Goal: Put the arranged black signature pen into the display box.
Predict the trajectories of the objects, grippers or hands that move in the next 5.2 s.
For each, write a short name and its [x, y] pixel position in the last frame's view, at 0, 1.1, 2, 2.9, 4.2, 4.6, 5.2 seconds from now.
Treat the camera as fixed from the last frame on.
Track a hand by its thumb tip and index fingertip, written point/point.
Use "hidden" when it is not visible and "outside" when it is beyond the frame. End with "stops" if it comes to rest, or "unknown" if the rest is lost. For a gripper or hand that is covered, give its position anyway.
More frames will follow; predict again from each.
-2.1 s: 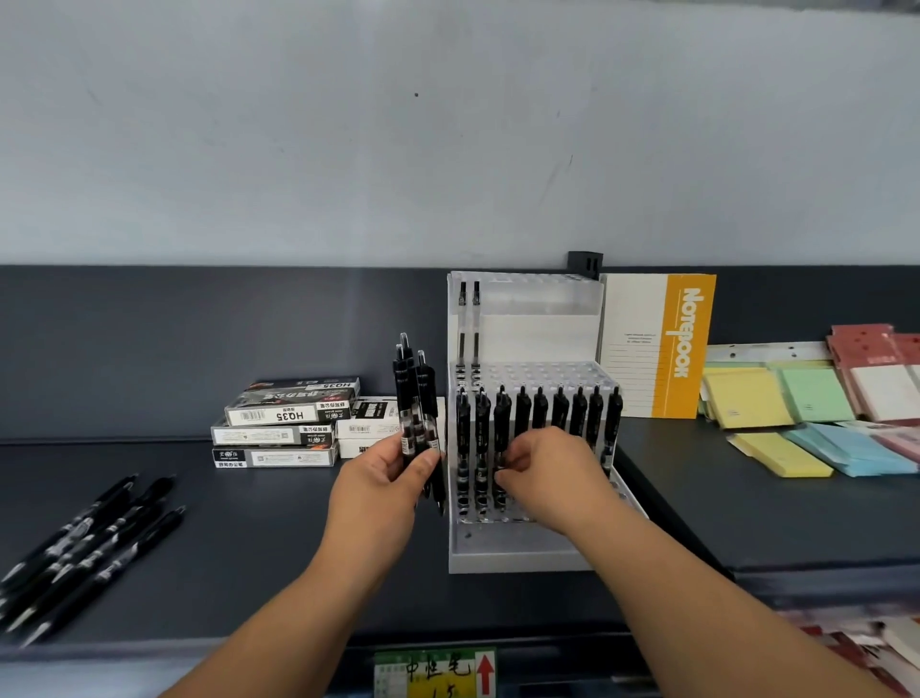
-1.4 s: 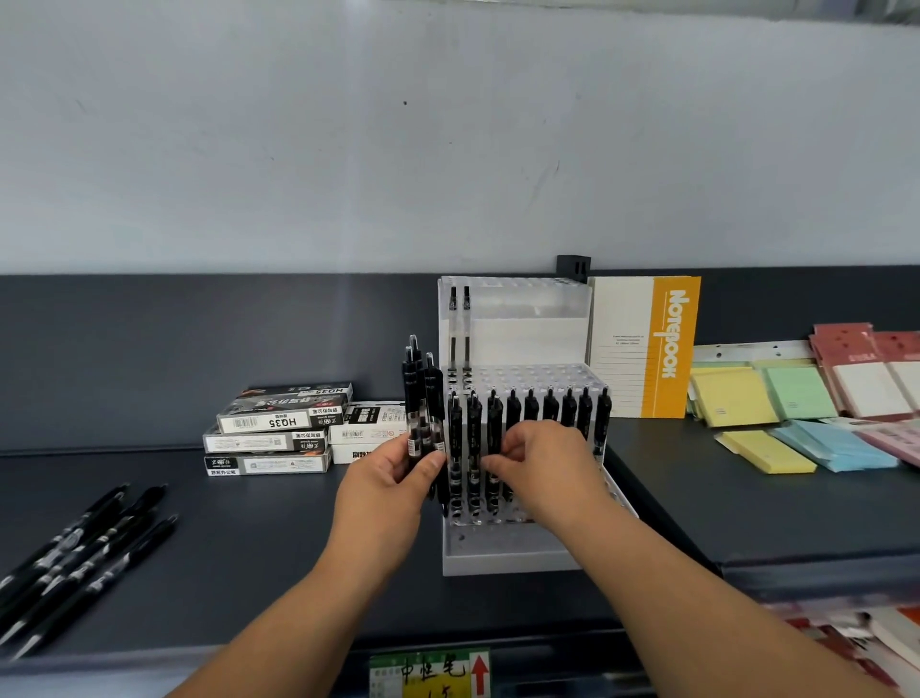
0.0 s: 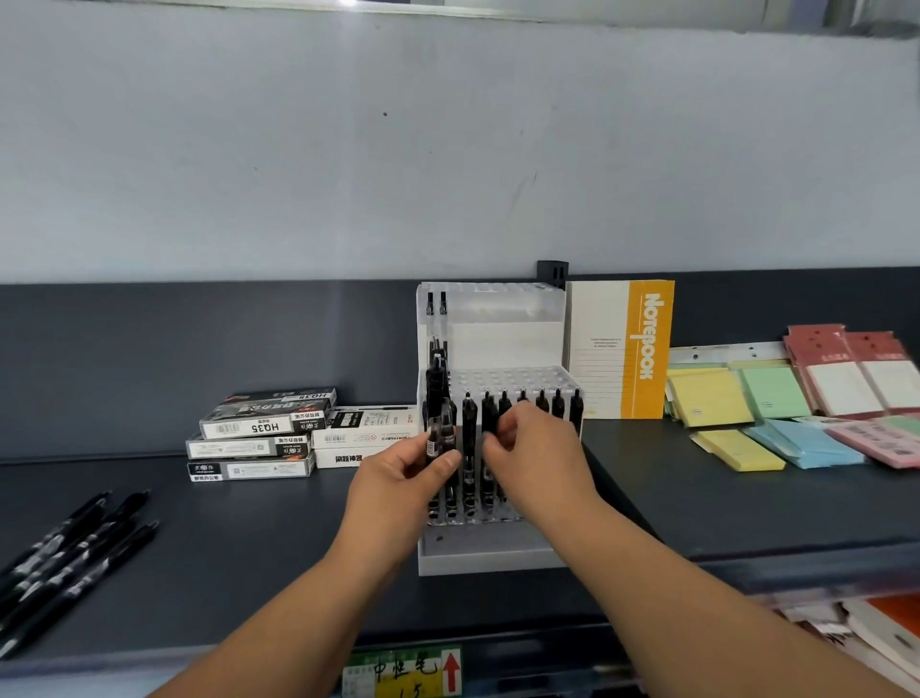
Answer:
bunch of black pens: [438, 417] [460, 418] hidden hidden hidden hidden hidden
black pen: hidden hidden [549, 414] [523, 450] hidden hidden hidden
bunch of black pens: [72, 564] [72, 564] [72, 564] [72, 564] outside outside outside
left hand: [457, 451]/[455, 427] [483, 460]/[459, 444] [506, 448]/[503, 417] [435, 475]/[429, 465] [53, 542]/[51, 537] [58, 548]/outside [58, 554]/outside
right hand: [484, 426]/[494, 430] [506, 433]/[510, 427] [537, 391]/[540, 395] [518, 439]/[529, 432] [41, 566]/[115, 523] [34, 591]/[95, 552] [52, 577]/[83, 582]

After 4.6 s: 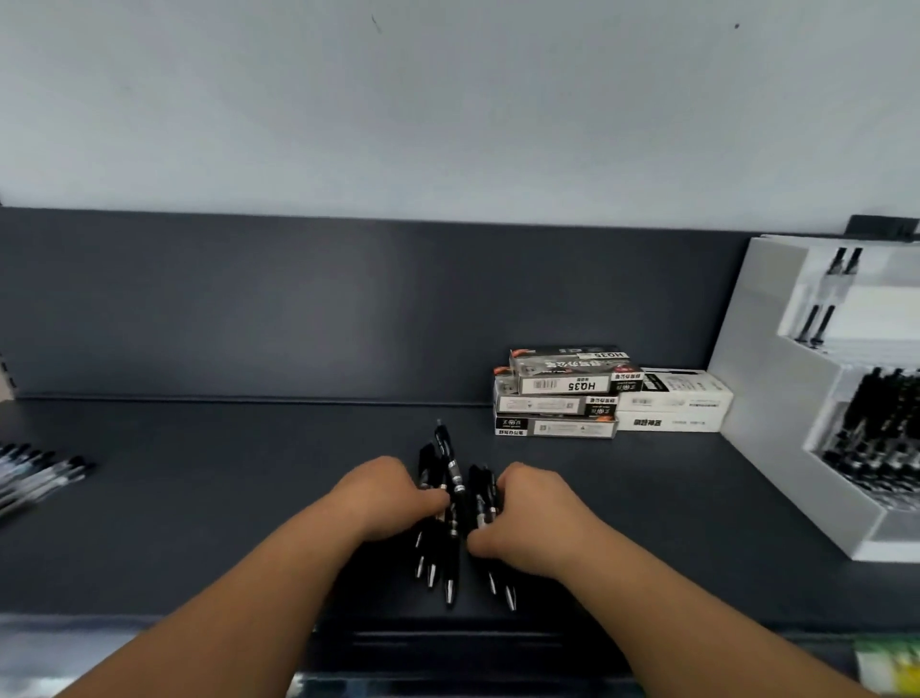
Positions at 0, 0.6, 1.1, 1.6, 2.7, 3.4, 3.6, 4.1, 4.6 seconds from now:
bunch of black pens: [457, 515] [460, 516] [470, 513] [557, 450] outside outside outside outside outside
left hand: [444, 496]/[406, 512] [452, 502]/[411, 508] [427, 491]/[408, 507] [545, 441]/[551, 431] outside outside/[905, 391] outside/[906, 393] outside/[914, 390] outside
right hand: [470, 540]/[494, 504] [475, 527]/[493, 533] [482, 520]/[489, 518] [542, 478]/[547, 455] outside outside outside outside outside

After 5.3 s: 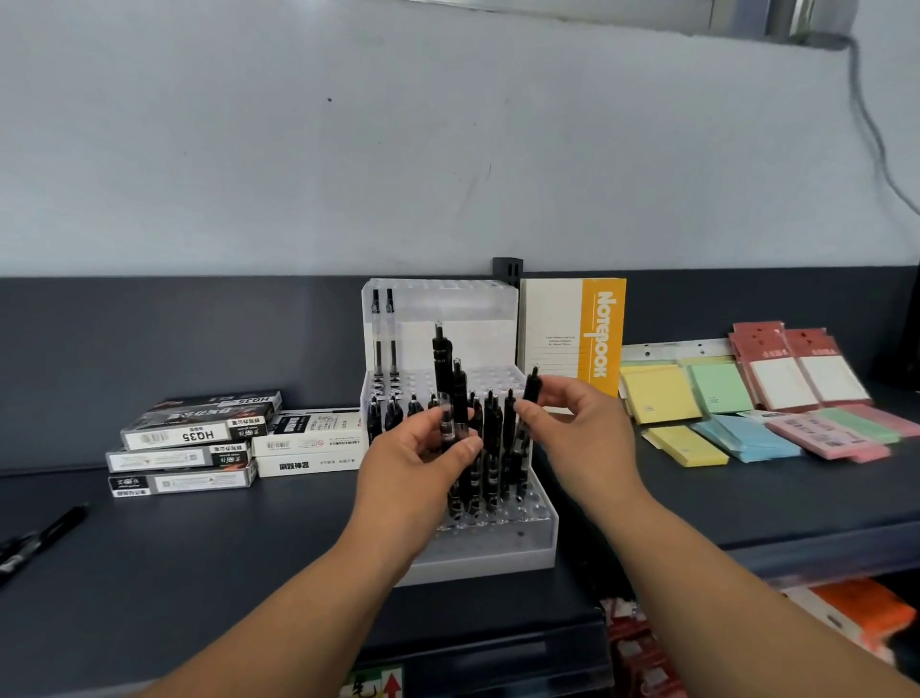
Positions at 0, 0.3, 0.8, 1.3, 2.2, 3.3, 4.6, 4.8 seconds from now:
bunch of black pens: [453, 417] [448, 423] [484, 422] [519, 410] [515, 438] hidden hidden hidden
black pen: [525, 425] [510, 448] [510, 449] hidden hidden hidden hidden hidden
black pen: hidden hidden hidden [551, 416] [531, 448] [510, 452] hidden hidden
pair of black pens: [14, 556] [14, 556] [14, 556] [14, 556] [14, 556] [14, 556] outside outside
black pen: [43, 538] [43, 538] [43, 538] [43, 538] [43, 538] [43, 538] [2, 563] outside
left hand: [476, 442]/[455, 398] [475, 448]/[446, 405] [508, 450]/[497, 412] [534, 424]/[542, 408] [539, 459]/[517, 452] [482, 485]/[475, 461] outside outside
right hand: [516, 400]/[527, 378] [505, 440]/[514, 428] [523, 399]/[523, 404] [538, 399]/[561, 426] [524, 446]/[532, 441] [499, 398]/[514, 371] outside outside

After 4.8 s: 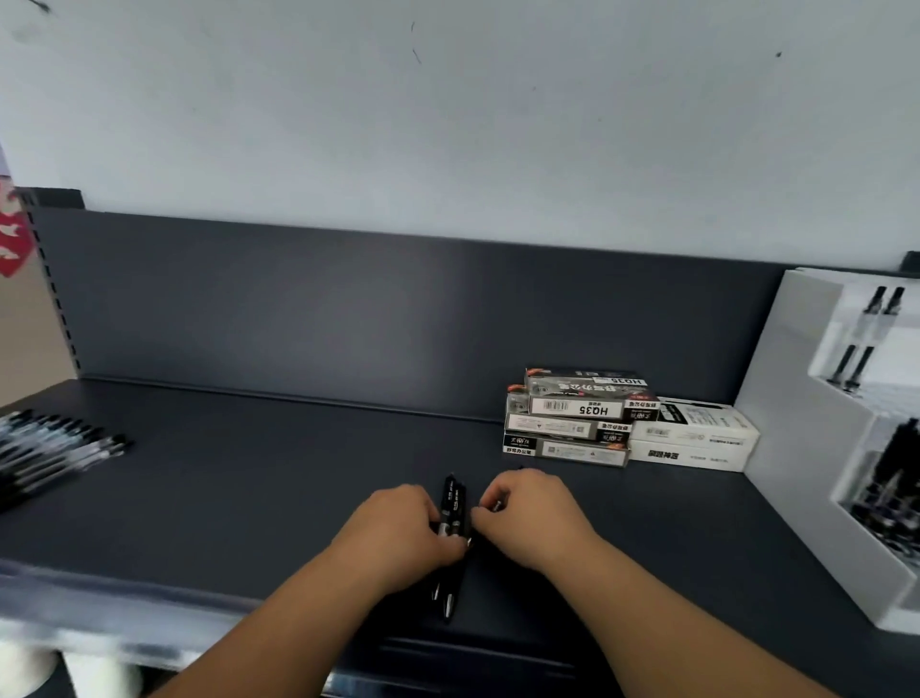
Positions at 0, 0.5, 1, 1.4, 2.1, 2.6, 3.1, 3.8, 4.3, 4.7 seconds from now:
pair of black pens: [450, 544] [459, 543] [491, 510] [604, 476] outside outside outside outside outside outside
black pen: [476, 525] [496, 543] [541, 543] [647, 486] outside outside outside outside hidden hidden
left hand: [468, 537]/[440, 525] [469, 554]/[450, 548] [487, 516]/[476, 531] [590, 484]/[596, 481] outside outside outside outside outside outside
right hand: [471, 511]/[477, 513] [502, 510]/[509, 519] [528, 533]/[555, 510] [630, 484]/[630, 485] outside outside outside outside outside outside

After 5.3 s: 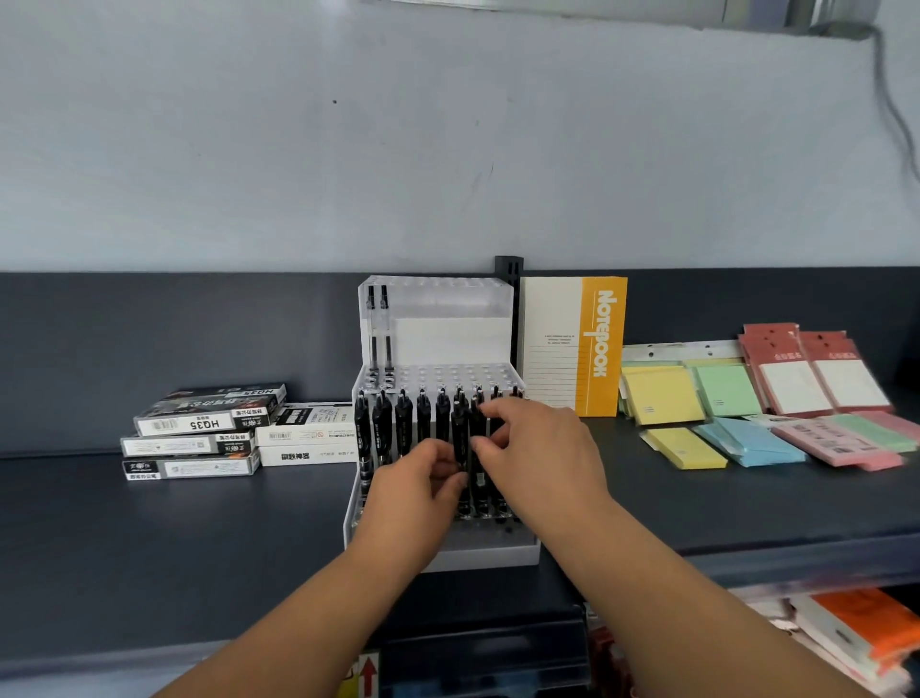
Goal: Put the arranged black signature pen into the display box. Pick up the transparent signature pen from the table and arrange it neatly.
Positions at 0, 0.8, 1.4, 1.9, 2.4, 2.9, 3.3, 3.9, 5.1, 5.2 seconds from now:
left hand: [462, 469]/[459, 452] [463, 467]/[461, 449] [465, 459]/[451, 443] [188, 451]/[177, 400] outside outside outside outside outside outside
right hand: [475, 427]/[476, 395] [476, 443]/[490, 466] [474, 411]/[472, 372] [163, 444]/[173, 391] outside outside outside outside outside outside

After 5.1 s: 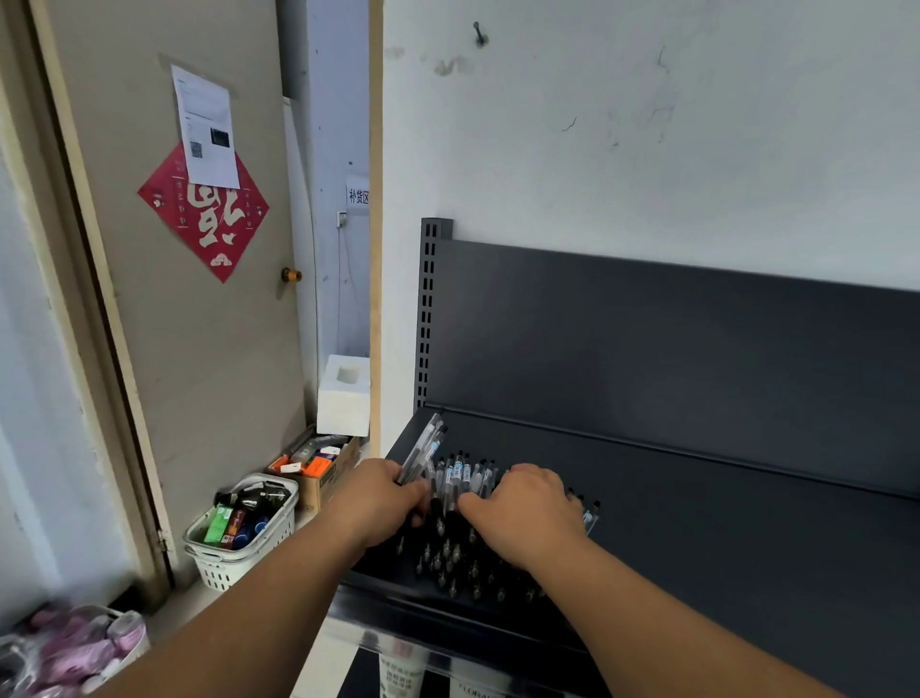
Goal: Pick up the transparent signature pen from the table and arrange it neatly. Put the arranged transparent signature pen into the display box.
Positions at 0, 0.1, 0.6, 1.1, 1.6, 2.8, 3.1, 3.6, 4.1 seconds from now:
bunch of transparent pens: [411, 468] [416, 467] [423, 463] [421, 454] [431, 438] outside outside outside outside
bunch of transparent pens: [476, 496] [472, 493] [473, 481] [489, 452] [540, 425] outside outside outside outside
left hand: [426, 477]/[421, 508] [431, 480]/[423, 506] [438, 476]/[439, 485] [436, 467]/[438, 474] [446, 450]/[449, 455] outside outside outside outside
right hand: [461, 494]/[496, 523] [451, 497]/[495, 521] [457, 492]/[485, 533] [480, 465]/[494, 497] [532, 439]/[530, 457] unknown

